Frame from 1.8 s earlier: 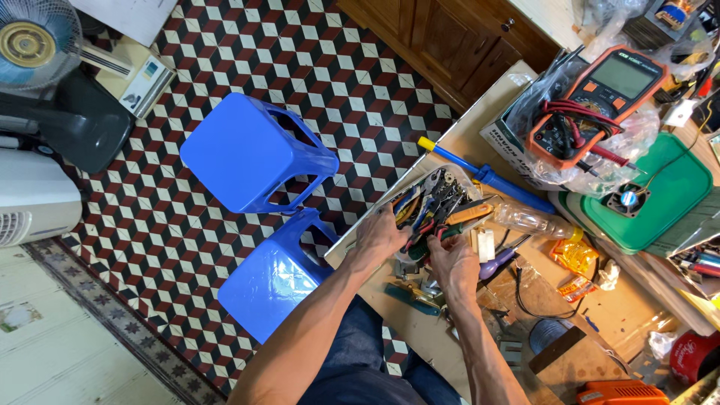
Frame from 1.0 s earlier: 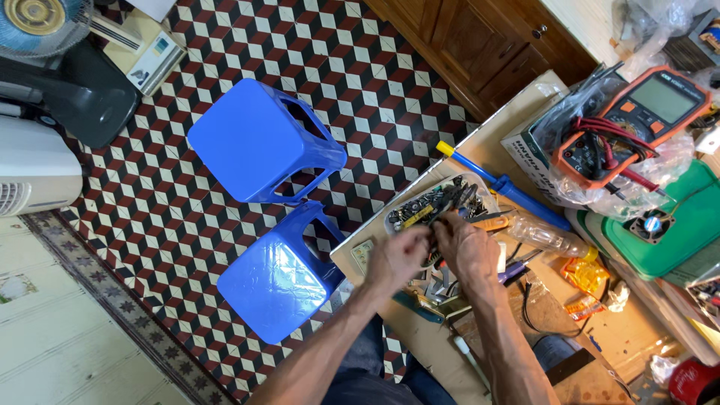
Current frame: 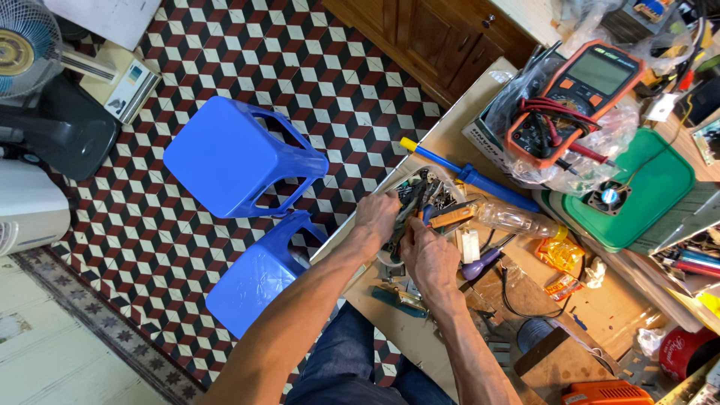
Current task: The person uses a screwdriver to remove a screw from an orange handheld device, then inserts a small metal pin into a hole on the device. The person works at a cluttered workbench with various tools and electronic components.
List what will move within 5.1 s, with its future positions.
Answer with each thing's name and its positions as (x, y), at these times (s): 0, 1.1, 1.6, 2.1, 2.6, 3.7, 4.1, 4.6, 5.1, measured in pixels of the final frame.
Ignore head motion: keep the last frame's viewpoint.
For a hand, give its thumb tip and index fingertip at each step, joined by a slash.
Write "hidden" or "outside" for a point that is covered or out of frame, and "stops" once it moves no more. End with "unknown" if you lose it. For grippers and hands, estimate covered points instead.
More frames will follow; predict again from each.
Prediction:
left hand: (380, 213)/(388, 197) (387, 191)/(390, 161) (385, 186)/(382, 177) (381, 192)/(378, 185) (371, 200)/(372, 192) (380, 198)/(392, 185) (387, 194)/(389, 188) (381, 192)/(384, 189) (415, 227)/(420, 209)
right hand: (407, 231)/(410, 222) (403, 228)/(405, 225) (403, 229)/(405, 218) (404, 228)/(407, 217) (400, 228)/(405, 223) (397, 231)/(403, 216) (397, 230)/(403, 216) (396, 232)/(404, 215) (401, 251)/(412, 227)

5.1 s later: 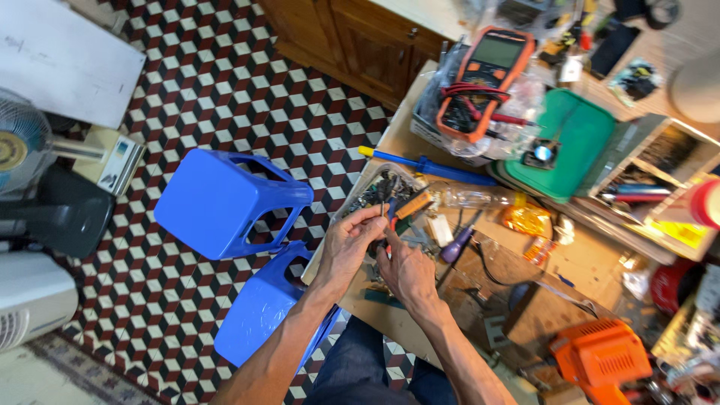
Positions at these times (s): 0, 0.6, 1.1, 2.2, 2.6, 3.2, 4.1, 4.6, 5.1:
orange soldering gun: (600, 358) (600, 358) (594, 355) (565, 355) (622, 395) (630, 395) outside (620, 392) (609, 389)
small metal pin: (382, 209) (470, 255) (516, 271) (572, 301) (606, 319) (661, 349) (674, 362) hidden hidden
bunch of pliers and hand tools: (391, 214) (376, 220) stops
left hand: (381, 223)/(385, 208) (458, 252)/(465, 245) (498, 281)/(506, 265) (569, 299)/(566, 289) (649, 343)/(645, 336) (654, 347)/(656, 336) (659, 356)/(671, 350) (632, 349)/(636, 347) (669, 371)/(640, 355)
right hand: (380, 249)/(385, 226) (492, 401)/(494, 376) outside/(658, 388) (565, 404)/(636, 377) outside outside outside outside outside/(681, 397)

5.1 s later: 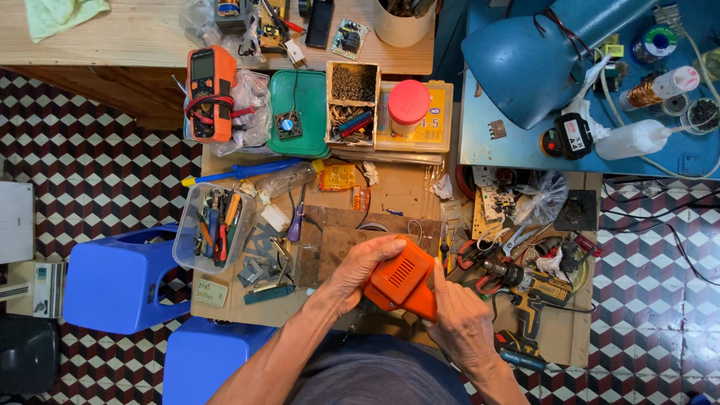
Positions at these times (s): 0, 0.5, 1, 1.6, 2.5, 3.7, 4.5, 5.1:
orange soldering gun: (402, 278) (387, 280) (384, 277) (395, 270) (393, 253) (424, 231) stops
looped metal tweezers: (414, 231) (414, 231) (414, 231) (414, 231) (414, 231) (490, 201) (451, 207) (466, 204)
left hand: (397, 243)/(408, 241) (382, 245)/(386, 242) (371, 233)/(384, 246) (388, 229)/(400, 233) (394, 240)/(393, 217) (431, 214)/(427, 195) (430, 219)/(428, 199) (431, 220)/(429, 199)
right hand: (430, 318)/(439, 259) (413, 318)/(420, 259) (412, 309)/(420, 257) (415, 307)/(430, 254) (439, 264)/(441, 246) (458, 205)/(463, 199) (435, 211)/(444, 202) (444, 212)/(443, 201)

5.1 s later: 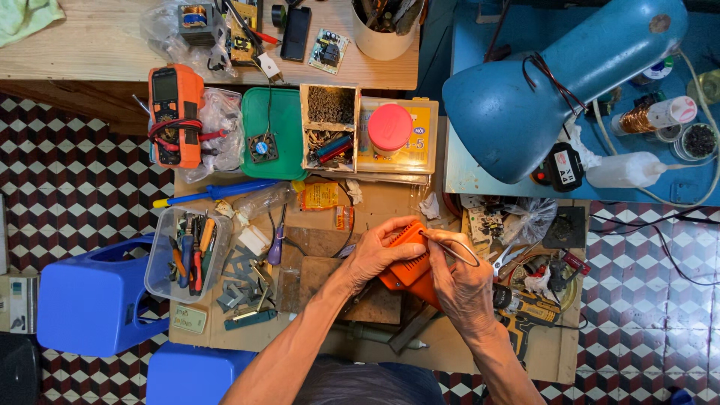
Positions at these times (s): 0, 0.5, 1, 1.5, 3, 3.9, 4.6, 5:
looped metal tweezers: (454, 246) (471, 249) (451, 240) (427, 237) (438, 239) (471, 251) (443, 246) (442, 243)

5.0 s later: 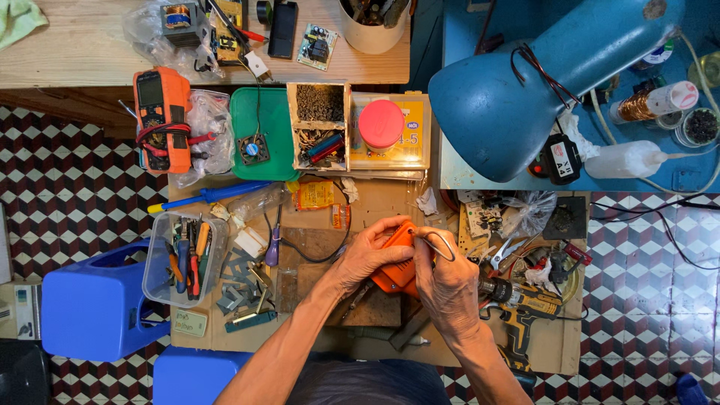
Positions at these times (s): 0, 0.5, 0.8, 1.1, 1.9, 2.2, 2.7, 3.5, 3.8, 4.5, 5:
looped metal tweezers: (436, 244) (444, 243) (441, 244) (441, 244) (449, 243) (449, 241) (445, 237) (436, 232) (431, 240) (433, 264) (510, 246)
right hand: (418, 243)/(423, 231) (421, 241)/(424, 233) (418, 241)/(425, 233) (418, 242)/(424, 233) (421, 239)/(425, 230) (421, 240)/(426, 230) (421, 239)/(427, 230) (418, 239)/(424, 226) (416, 242)/(420, 229) (415, 251)/(420, 243) (459, 248)/(459, 241)

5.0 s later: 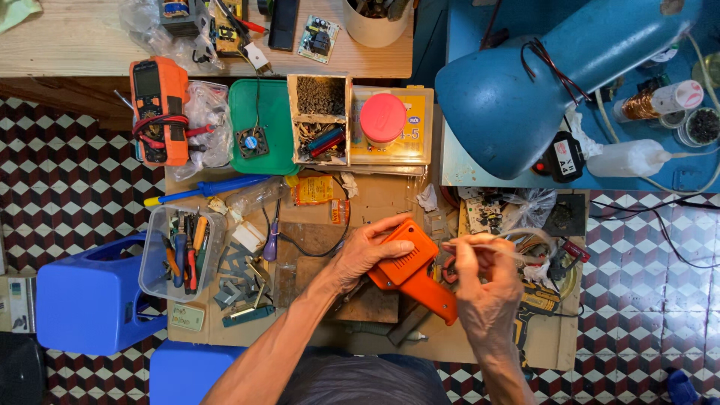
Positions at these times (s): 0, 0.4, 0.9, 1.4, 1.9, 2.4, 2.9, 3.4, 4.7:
orange soldering gun: (405, 261) (374, 313) (403, 330) (382, 310) (372, 333) (419, 362) (340, 329) (341, 311) (393, 281)
looped metal tweezers: (512, 245) (416, 243) hidden hidden hidden hidden (392, 219) stops
left hand: (405, 248)/(408, 218) (373, 291)/(379, 257) (411, 292)/(424, 255) (340, 231)/(382, 219) (337, 229)/(367, 228) (334, 255)/(344, 241) (277, 306)/(283, 294) (330, 286)/(335, 280) (356, 276)/(361, 270)
right hand: (462, 247)/(461, 240) (427, 263)/(431, 260) (408, 361)/(380, 351) (421, 311)/(439, 281) (405, 329)/(433, 306) (413, 352)/(411, 353) (348, 351)/(353, 345) (359, 320)/(373, 325) (430, 278)/(431, 252)

